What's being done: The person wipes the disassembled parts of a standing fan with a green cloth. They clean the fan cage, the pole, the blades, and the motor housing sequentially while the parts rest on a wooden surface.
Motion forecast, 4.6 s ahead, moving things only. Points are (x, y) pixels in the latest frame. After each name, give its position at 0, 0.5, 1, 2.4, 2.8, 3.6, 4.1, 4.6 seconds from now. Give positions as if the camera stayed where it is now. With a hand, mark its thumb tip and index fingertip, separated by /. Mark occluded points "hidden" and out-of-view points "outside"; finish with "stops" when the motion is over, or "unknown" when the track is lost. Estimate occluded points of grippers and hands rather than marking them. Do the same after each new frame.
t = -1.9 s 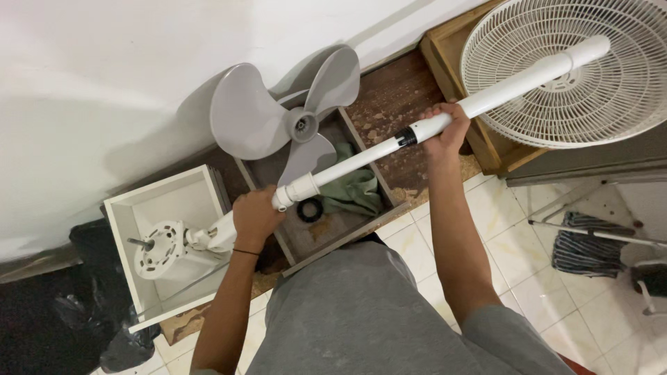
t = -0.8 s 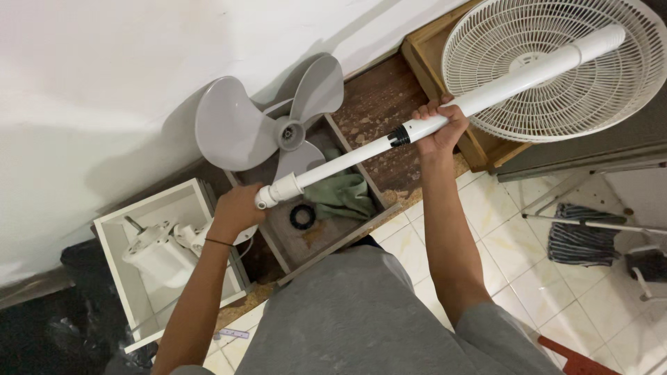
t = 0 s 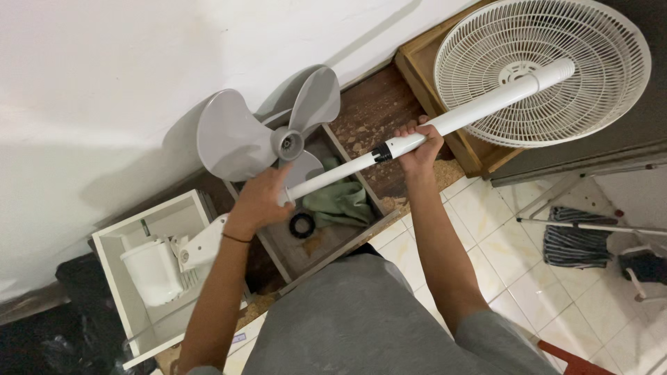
green cloth: (339, 202) (339, 202) (334, 196) (334, 170) (333, 170) (335, 174) (330, 170) (319, 174)
left hand: (290, 205)/(290, 166) (317, 181)/(312, 176) (317, 181)/(312, 176) (315, 165)/(312, 164) (307, 164)/(305, 163) (305, 161)/(303, 167) (305, 161)/(305, 171) (303, 161)/(304, 165)
right hand: (419, 130)/(423, 124) (380, 154)/(381, 141) (342, 212)/(346, 210) (354, 159)/(345, 157) (353, 159)/(346, 157) (360, 159)/(353, 156) (349, 164)/(341, 156) (322, 169)/(314, 163)

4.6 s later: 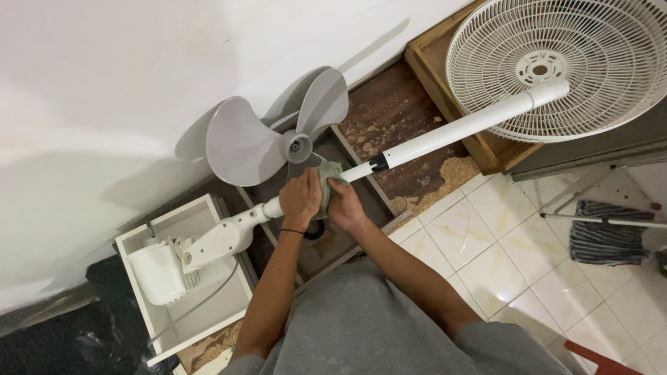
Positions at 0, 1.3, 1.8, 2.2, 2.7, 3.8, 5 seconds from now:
green cloth: (328, 184) (330, 188) (343, 183) (328, 187) (341, 179) (341, 181) (335, 178)
left hand: (313, 170)/(315, 173) (308, 167)/(309, 167) (314, 171)/(313, 165) (312, 171)/(311, 162) (314, 169)/(315, 170) (320, 163)/(319, 187) (314, 160)/(319, 182)
right hand: (332, 177)/(324, 171) (342, 176)/(338, 171) (366, 161)/(362, 162) (323, 186)/(322, 184) (357, 168)/(357, 167) (362, 159)/(358, 160) (346, 162)/(352, 161)

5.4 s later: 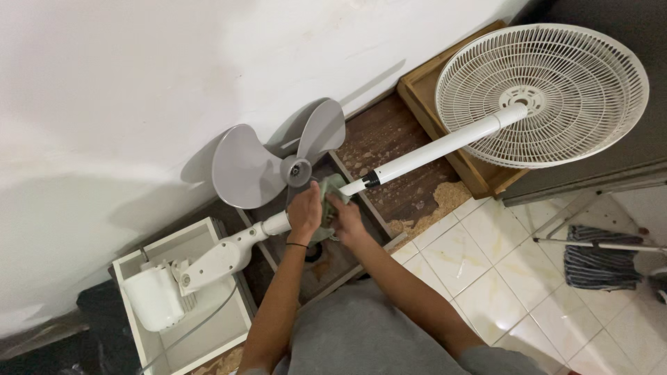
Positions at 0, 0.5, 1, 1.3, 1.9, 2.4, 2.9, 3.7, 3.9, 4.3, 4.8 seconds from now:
left hand: (315, 185)/(316, 208) (315, 186)/(324, 197) (317, 186)/(326, 198) (316, 185)/(320, 204) (312, 183)/(319, 195) (313, 184)/(320, 198) (315, 186)/(318, 206) (317, 185)/(319, 207) (315, 184)/(318, 206) (317, 184)/(325, 199) (310, 181)/(320, 195)
right hand: (331, 196)/(329, 193) (353, 186)/(354, 181) (366, 186)/(365, 184) (331, 203)/(330, 201) (333, 202)/(332, 200) (353, 185)/(355, 188) (356, 179)/(360, 183) (355, 187)/(353, 186) (329, 204)/(327, 204) (362, 187)/(364, 189) (359, 183)/(357, 185)

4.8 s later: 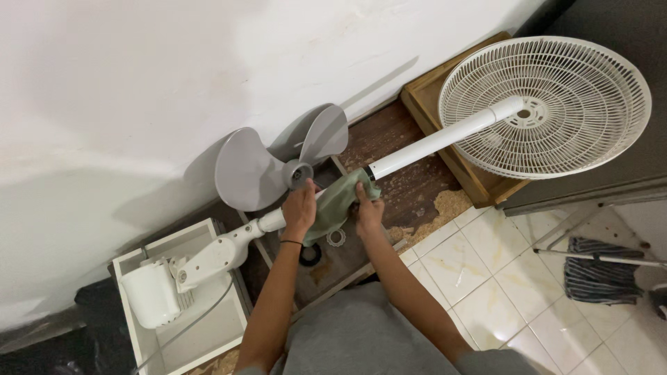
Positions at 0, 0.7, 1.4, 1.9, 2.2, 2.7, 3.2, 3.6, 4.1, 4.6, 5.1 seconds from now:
white fan pole with motor housing: (344, 184) (341, 183) (344, 184) (343, 187) (343, 191) (347, 194) (348, 202) (347, 199) (344, 184) stops
green cloth: (338, 201) (337, 199) (340, 201) (338, 198) (333, 195) (340, 197) (339, 206) (335, 203) (338, 199) (321, 203) (331, 199)
left hand: (309, 182)/(319, 195) (308, 182)/(319, 193) (311, 186)/(319, 196) (313, 190)/(314, 202) (316, 193)/(315, 209) (317, 195)/(322, 202) (319, 198)/(324, 198) (310, 232)/(311, 205) (301, 227)/(305, 196) (299, 218)/(305, 195) (301, 219)/(305, 197)
right hand: (358, 184)/(356, 186) (356, 181)/(358, 187) (362, 186)/(361, 188) (351, 182)/(353, 187) (332, 194)/(334, 191) (355, 179)/(356, 177) (346, 196)/(350, 191) (347, 194)/(347, 190) (356, 180)/(358, 180) (313, 204)/(314, 205) (340, 184)/(340, 184)

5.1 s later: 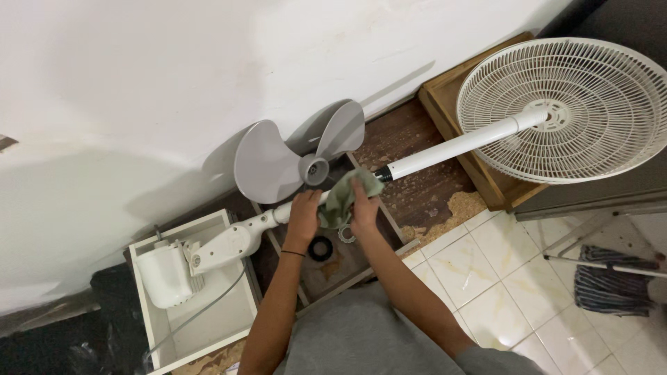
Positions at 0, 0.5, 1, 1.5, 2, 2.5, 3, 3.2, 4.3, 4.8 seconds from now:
green cloth: (345, 197) (348, 196) (333, 196) (348, 199) (347, 202) (340, 204) (355, 210) (362, 215) (360, 226) (360, 229)
left hand: (314, 216)/(319, 193) (319, 218)/(321, 195) (317, 208)/(321, 195) (315, 212)/(320, 194) (315, 219)/(309, 198) (292, 222)/(288, 199) (307, 216)/(301, 194) (319, 214)/(313, 191) (363, 194)/(356, 171) (385, 187)/(379, 161)
right hand: (354, 182)/(354, 183) (364, 178)/(374, 182) (328, 196)/(328, 191) (361, 181)/(360, 180) (372, 177)/(371, 174) (357, 182)/(358, 179) (371, 189)/(372, 184) (371, 198)/(373, 192) (357, 213)/(357, 211) (360, 213)/(359, 213)

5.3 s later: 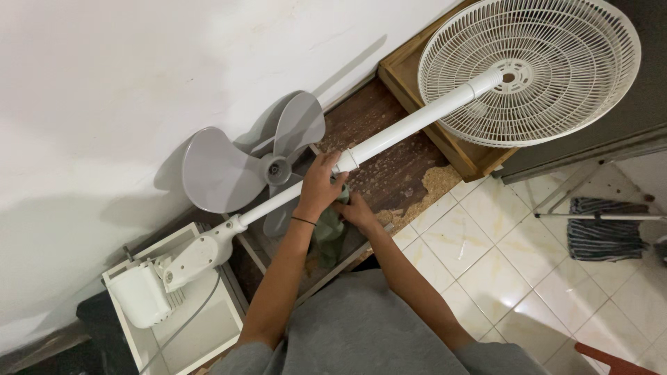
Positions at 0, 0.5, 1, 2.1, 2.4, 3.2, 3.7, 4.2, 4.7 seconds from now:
white fan pole with motor housing: (325, 173) (322, 170) (322, 172) (317, 169) (309, 170) (307, 169) (315, 174) (324, 176) (334, 165)
green cloth: (330, 223) (329, 221) (328, 224) (325, 221) (316, 215) (314, 222) (300, 218) (302, 194) (314, 185)
left hand: (347, 173)/(339, 152) (338, 175)/(330, 155) (343, 174)/(337, 152) (321, 181)/(312, 155) (261, 207)/(252, 199) (254, 213)/(244, 202) (256, 215)/(248, 209) (262, 216)/(254, 206) (274, 211)/(263, 202)
right hand: (332, 204)/(332, 205) (331, 202)/(329, 202) (333, 199)/(332, 196) (341, 173)/(342, 170) (319, 218)/(323, 190) (316, 223)/(333, 214) (326, 210)/(322, 204) (321, 185)/(320, 178) (339, 171)/(335, 167)

